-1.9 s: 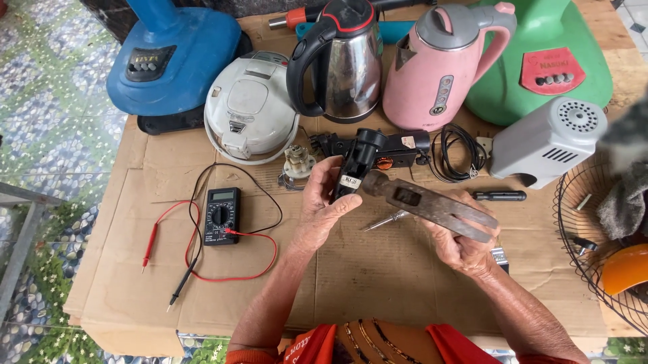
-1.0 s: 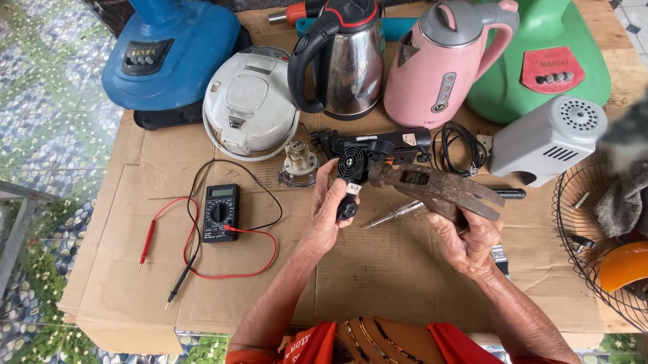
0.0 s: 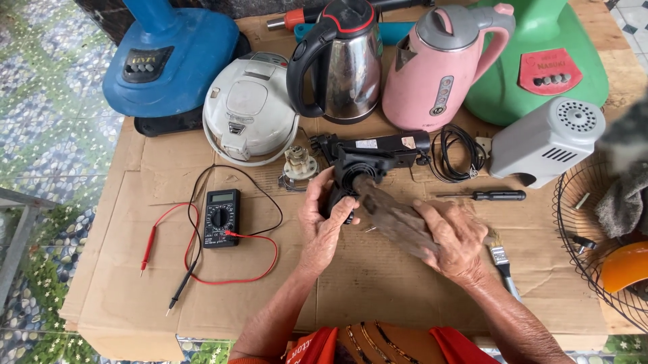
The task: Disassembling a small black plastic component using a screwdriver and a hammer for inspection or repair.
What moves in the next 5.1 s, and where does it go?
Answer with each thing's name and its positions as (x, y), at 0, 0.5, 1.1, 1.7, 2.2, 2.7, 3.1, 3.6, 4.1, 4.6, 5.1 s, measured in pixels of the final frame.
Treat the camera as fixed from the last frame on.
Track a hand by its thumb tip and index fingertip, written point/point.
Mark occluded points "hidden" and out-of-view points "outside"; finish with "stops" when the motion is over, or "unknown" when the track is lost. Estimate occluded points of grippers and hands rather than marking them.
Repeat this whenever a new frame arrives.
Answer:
black plastic fan neck joint: (354, 176) (349, 175) (333, 176) (348, 190) (348, 182) (356, 184) (361, 195) (358, 195) (360, 199) (349, 203) (353, 197)
rusty claw hammer: (403, 220) (418, 222) (440, 216) (419, 225) (417, 220) (420, 200) (414, 201) (414, 199) (411, 202) (404, 209) (422, 220)
left hand: (354, 197)/(337, 168) (348, 191)/(331, 166) (329, 191)/(321, 168) (343, 204)/(335, 180) (344, 193)/(337, 177) (354, 191)/(346, 175) (357, 199)/(353, 186) (357, 208)/(346, 186) (358, 210)/(350, 189) (359, 214)/(337, 179) (358, 213)/(340, 184)
right hand: (424, 249)/(419, 207) (429, 243)/(429, 208) (434, 230)/(443, 227) (430, 241)/(430, 215) (431, 241)/(425, 220) (415, 208)/(422, 192) (404, 204)/(407, 187) (404, 205)/(408, 186) (397, 204)/(401, 186) (386, 211)/(389, 193) (411, 226)/(414, 206)

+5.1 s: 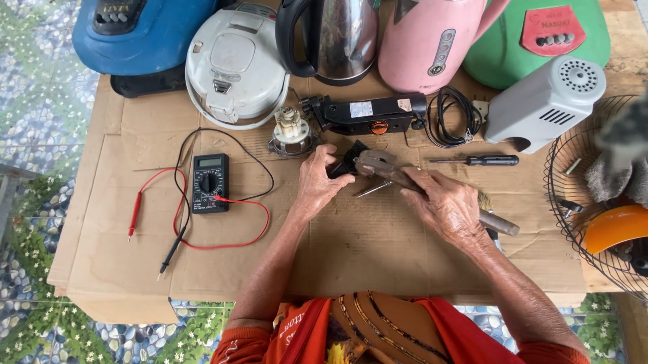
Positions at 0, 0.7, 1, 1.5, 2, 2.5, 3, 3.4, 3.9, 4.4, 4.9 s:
rusty claw hammer: (417, 185) (402, 170) (406, 176) (408, 178) (418, 169) (440, 174) (432, 174) (429, 183) (413, 181) (397, 176) (396, 187)
left hand: (352, 179)/(334, 150) (354, 179)/(339, 153) (354, 180)/(337, 150) (353, 179)/(338, 154) (352, 179)/(342, 159) (352, 169)/(341, 149) (356, 179)/(353, 159) (356, 190)/(341, 161) (351, 187)/(330, 172) (350, 191)/(332, 175) (356, 196)/(325, 172)
right hand: (406, 191)/(409, 171) (386, 173)/(390, 154) (393, 179)/(397, 160) (395, 182)/(396, 163) (401, 172)/(404, 152) (432, 193)/(440, 170) (424, 191)/(434, 168) (413, 186)/(420, 167) (398, 182)/(403, 164) (382, 179)/(387, 160) (381, 191)/(381, 173)

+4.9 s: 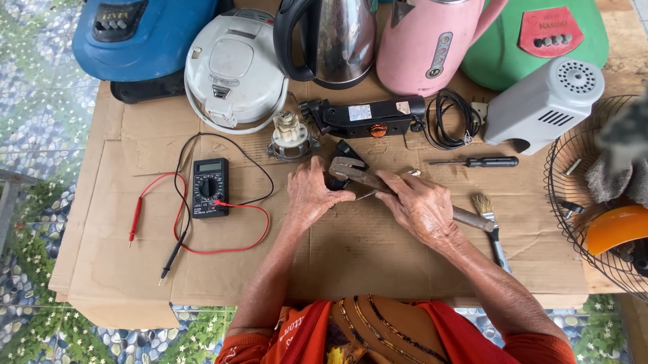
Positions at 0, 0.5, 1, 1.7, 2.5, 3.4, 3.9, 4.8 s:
black plastic fan neck joint: (340, 167) (342, 168) (340, 168) (352, 169) (343, 163) (350, 180) (348, 174) (347, 167)
rusty claw hammer: (395, 188) (408, 184) (399, 181) (560, 220) (521, 233) (532, 221) stops
left hand: (356, 197)/(325, 174) (355, 197)/(331, 178) (355, 196)/(333, 177) (348, 182)/(343, 180) (337, 182)/(345, 167) (334, 194)/(360, 189) (328, 183)/(364, 180) (348, 176)/(343, 157)
right hand: (381, 192)/(380, 174) (393, 187)/(397, 168) (388, 186)/(390, 168) (544, 223)/(573, 208) (504, 228)/(519, 204) (402, 182)/(397, 157) (373, 159)/(370, 143) (366, 162)/(364, 137)

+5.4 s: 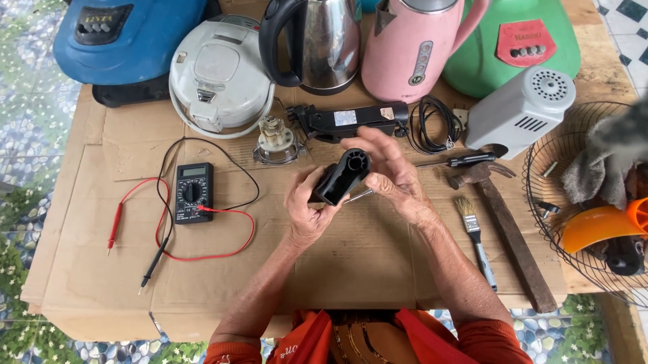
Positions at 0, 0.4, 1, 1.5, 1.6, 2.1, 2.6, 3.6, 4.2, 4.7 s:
black plastic fan neck joint: (341, 177) (349, 185) (350, 193) (358, 185) (361, 189) (372, 193) (372, 178) (375, 184) stops
left hand: (345, 191)/(320, 169) (360, 195)/(337, 172) (345, 189)/(332, 182) (374, 217)/(351, 189) (373, 214)/(360, 197) (380, 223)/(375, 210) (370, 197)/(359, 190) (367, 200)/(362, 202) stops
right hand: (367, 178)/(361, 128) (351, 218)/(345, 151) (345, 235)/(348, 167) (356, 185)/(352, 158) (364, 179)/(353, 164) (374, 168)/(370, 174) (378, 143)/(375, 147) (397, 124)/(367, 126) (400, 136)/(351, 140) (404, 131)/(358, 131)

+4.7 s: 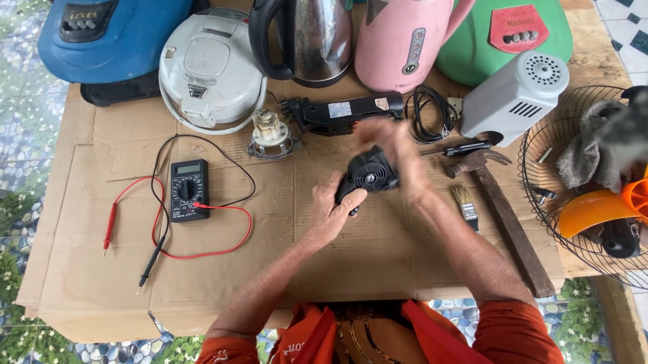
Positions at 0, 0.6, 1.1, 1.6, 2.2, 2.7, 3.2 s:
black plastic fan neck joint: (368, 177) (336, 153) (315, 151) (314, 144) (311, 146) (313, 144) (314, 122)
clear tester screwdriver: hidden (365, 181) (402, 139) (373, 140) (363, 145) (360, 139) (364, 130)
left hand: (366, 189)/(356, 191) (332, 168)/(337, 168) (309, 166)/(332, 161) (324, 169)/(320, 148) (327, 167)/(312, 147) (333, 168)/(318, 150) (331, 150)/(317, 138)
right hand: (400, 121)/(353, 123) (383, 178)/(378, 167) (422, 145)/(418, 138) (382, 148)/(389, 133) (364, 146)/(364, 137) (364, 138)/(366, 131) (369, 132)/(372, 124)

